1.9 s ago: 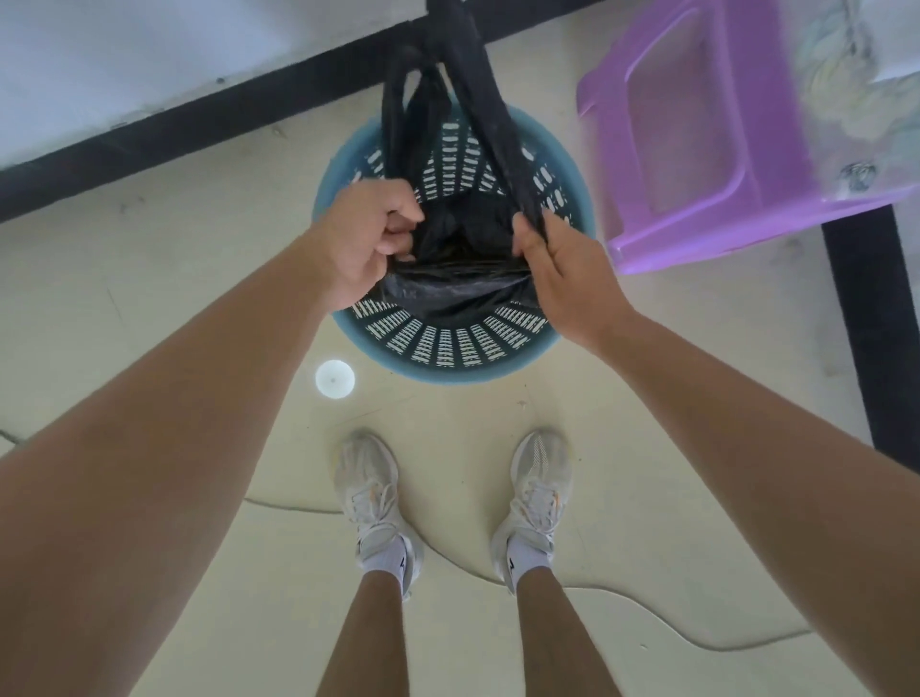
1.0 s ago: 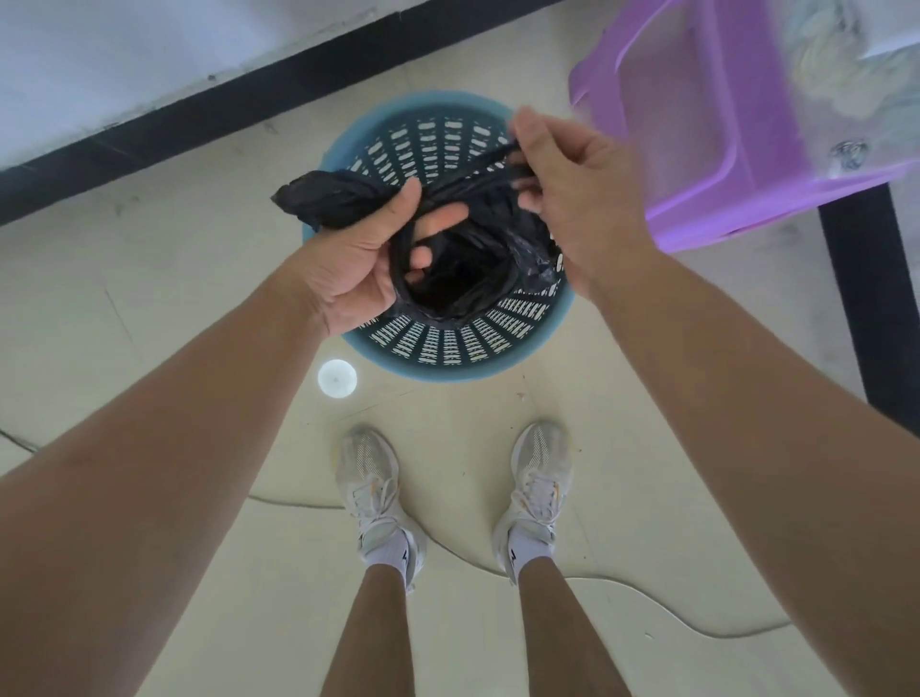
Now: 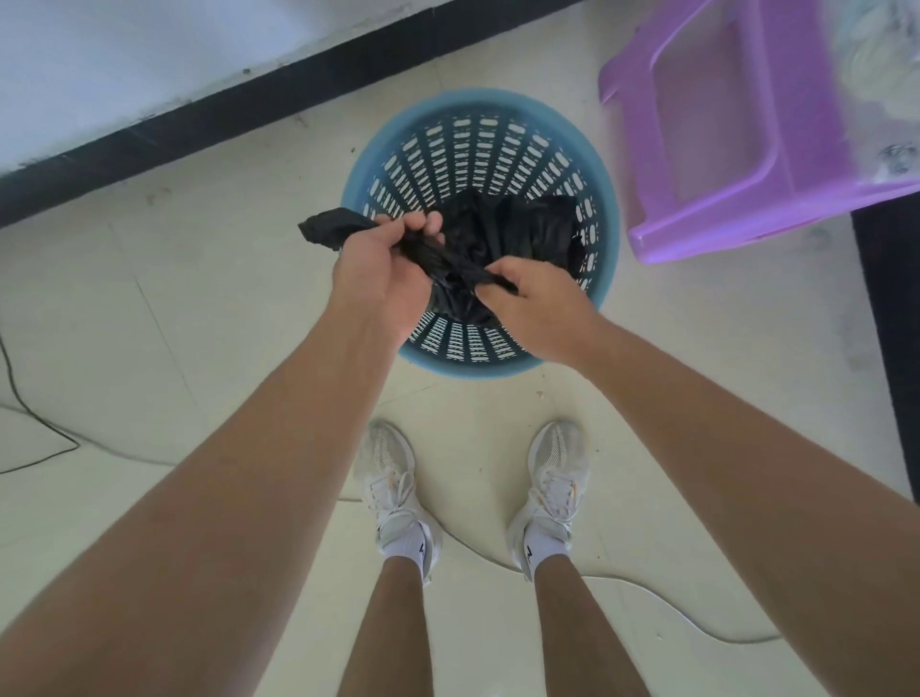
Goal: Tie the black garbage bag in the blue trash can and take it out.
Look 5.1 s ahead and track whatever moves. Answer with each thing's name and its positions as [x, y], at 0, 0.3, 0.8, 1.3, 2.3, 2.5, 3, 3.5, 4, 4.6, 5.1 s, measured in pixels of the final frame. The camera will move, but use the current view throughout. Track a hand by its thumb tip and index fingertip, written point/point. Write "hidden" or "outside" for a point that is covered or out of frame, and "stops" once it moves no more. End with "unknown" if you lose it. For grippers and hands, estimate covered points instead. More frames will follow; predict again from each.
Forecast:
filled black garbage bag: [486, 251] [490, 253] [476, 272] [495, 261] [489, 244] [489, 239] [483, 242] [474, 244] [478, 251] [475, 260] [485, 256]
left hand: [411, 233]/[390, 223] [410, 251]/[391, 234] [413, 240]/[409, 230] [343, 264]/[339, 272] [431, 295]/[426, 313] [444, 248]/[439, 263] [426, 205]/[442, 217] [414, 228]/[431, 219] [430, 235]/[435, 232] [477, 237]/[469, 237] [457, 218]/[466, 254]
right hand: [479, 286]/[475, 295] [503, 271]/[466, 274] [482, 158]/[462, 185] [676, 246]/[657, 245] [548, 277]/[568, 252] [534, 216]/[555, 220] [514, 229]/[499, 217] [511, 249]/[498, 228] [509, 224]/[499, 208] [479, 262]/[489, 228] [492, 139]/[480, 163]

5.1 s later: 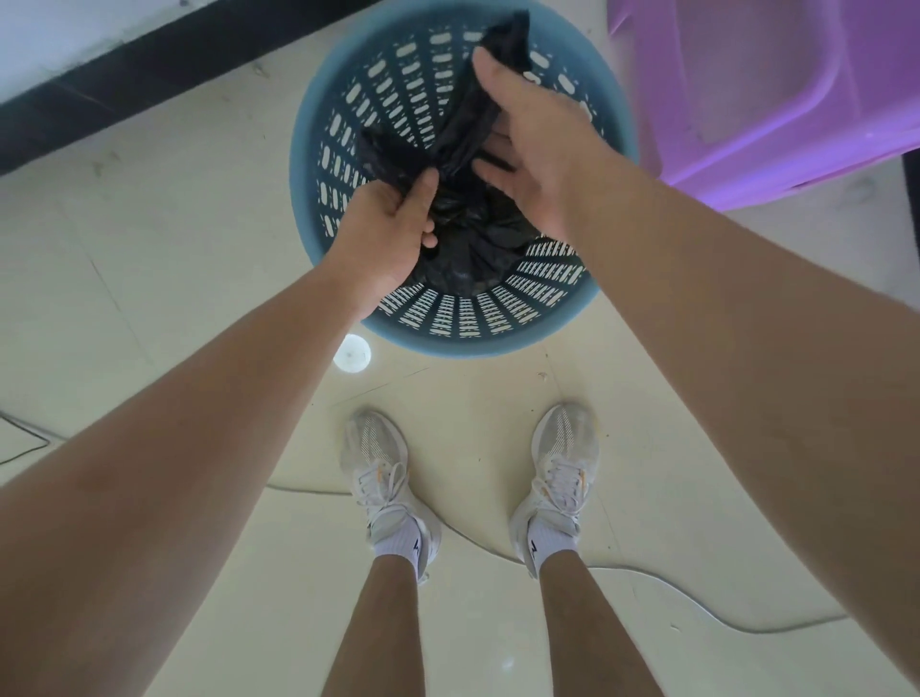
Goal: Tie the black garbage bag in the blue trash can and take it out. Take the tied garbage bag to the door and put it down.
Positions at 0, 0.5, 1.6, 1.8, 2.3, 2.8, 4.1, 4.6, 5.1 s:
filled black garbage bag: [467, 216] [474, 213] [467, 199] [466, 209] [448, 228] [445, 234] [472, 259] [483, 250] hidden
left hand: [430, 168]/[444, 213] [427, 139]/[464, 204] [447, 247]/[424, 216] [421, 257]/[365, 227] [388, 211]/[373, 190] [424, 187]/[417, 172] [375, 219]/[376, 217] [344, 184]/[352, 204] unknown
right hand: [468, 57]/[458, 96] [575, 106]/[535, 116] [492, 268]/[514, 259] [513, 219]/[532, 122] [469, 246]/[462, 237] [453, 259]/[453, 247] [541, 238]/[539, 225] [555, 188]/[562, 180] unknown

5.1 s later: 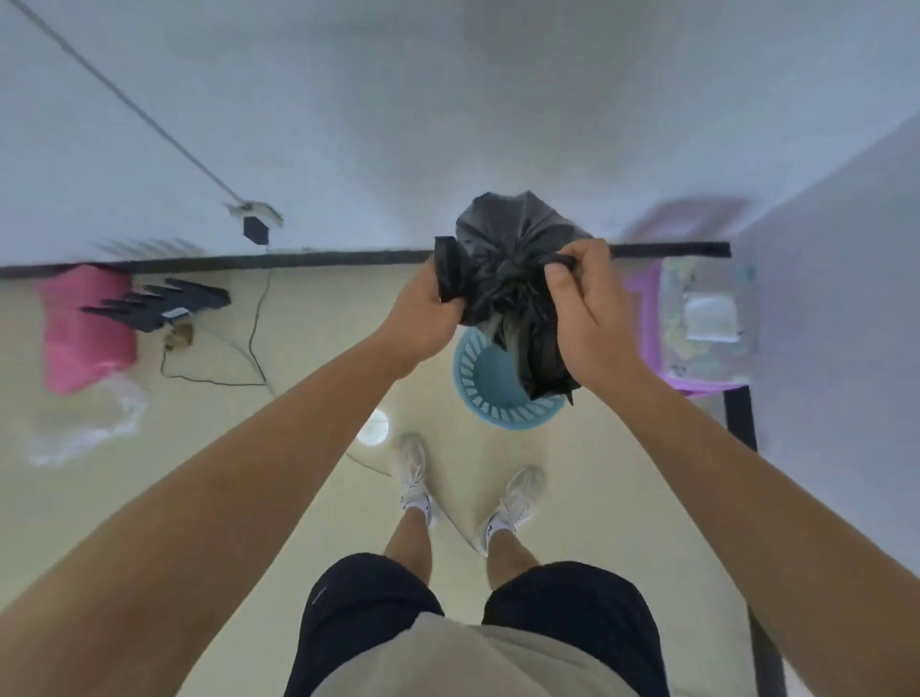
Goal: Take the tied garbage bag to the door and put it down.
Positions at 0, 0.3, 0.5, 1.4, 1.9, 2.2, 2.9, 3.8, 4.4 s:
filled black garbage bag: [515, 285] [43, 277] outside outside outside outside outside outside outside
left hand: [465, 306]/[478, 276] outside unknown
right hand: [554, 263]/[555, 262] outside unknown

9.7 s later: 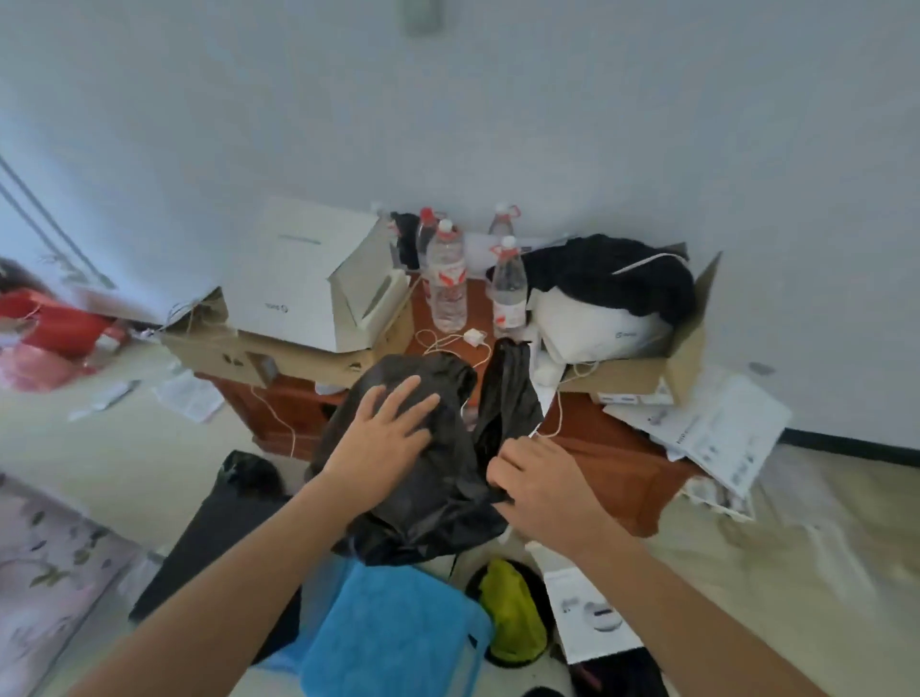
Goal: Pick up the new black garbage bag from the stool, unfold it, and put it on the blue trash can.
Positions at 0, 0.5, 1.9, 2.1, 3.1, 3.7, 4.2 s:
new empty black garbage bag: [428, 463] [551, 671] hidden hidden hidden hidden hidden
left hand: [403, 465]/[413, 443] [570, 626]/[576, 630] unknown
right hand: [499, 498]/[502, 484] outside unknown

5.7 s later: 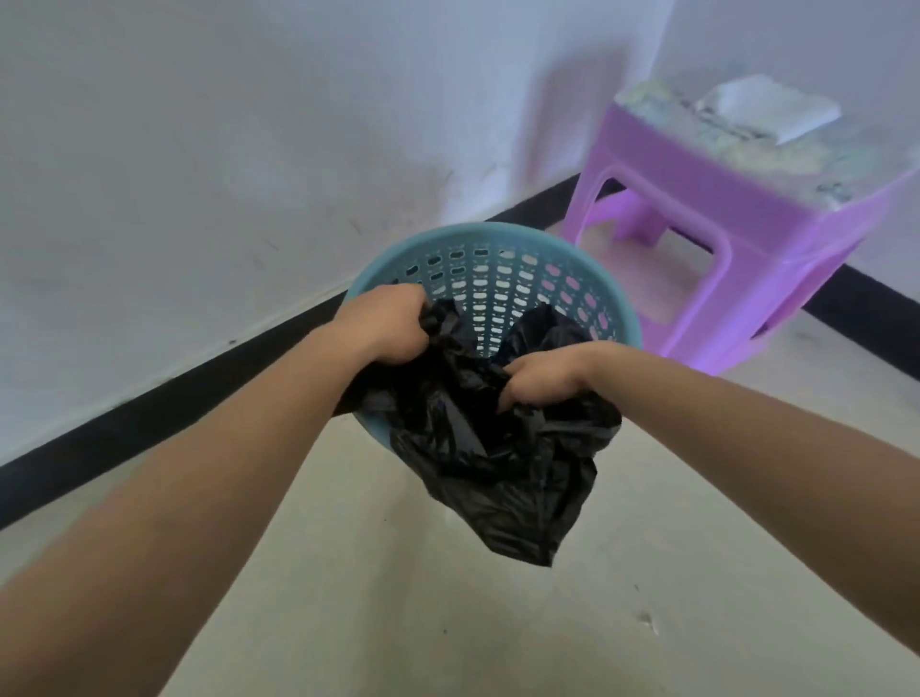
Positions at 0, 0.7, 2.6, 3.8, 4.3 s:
new empty black garbage bag: [489, 424] [488, 375] [496, 327] [505, 307] [508, 315]
left hand: [420, 327]/[423, 311] [390, 306]/[391, 293] [386, 227]/[385, 271] [411, 396]/[411, 347] [368, 377]/[372, 368]
right hand: [497, 409]/[498, 397] [596, 286]/[586, 269] [601, 239]/[593, 244] [544, 411]/[509, 357] [525, 436]/[517, 438]

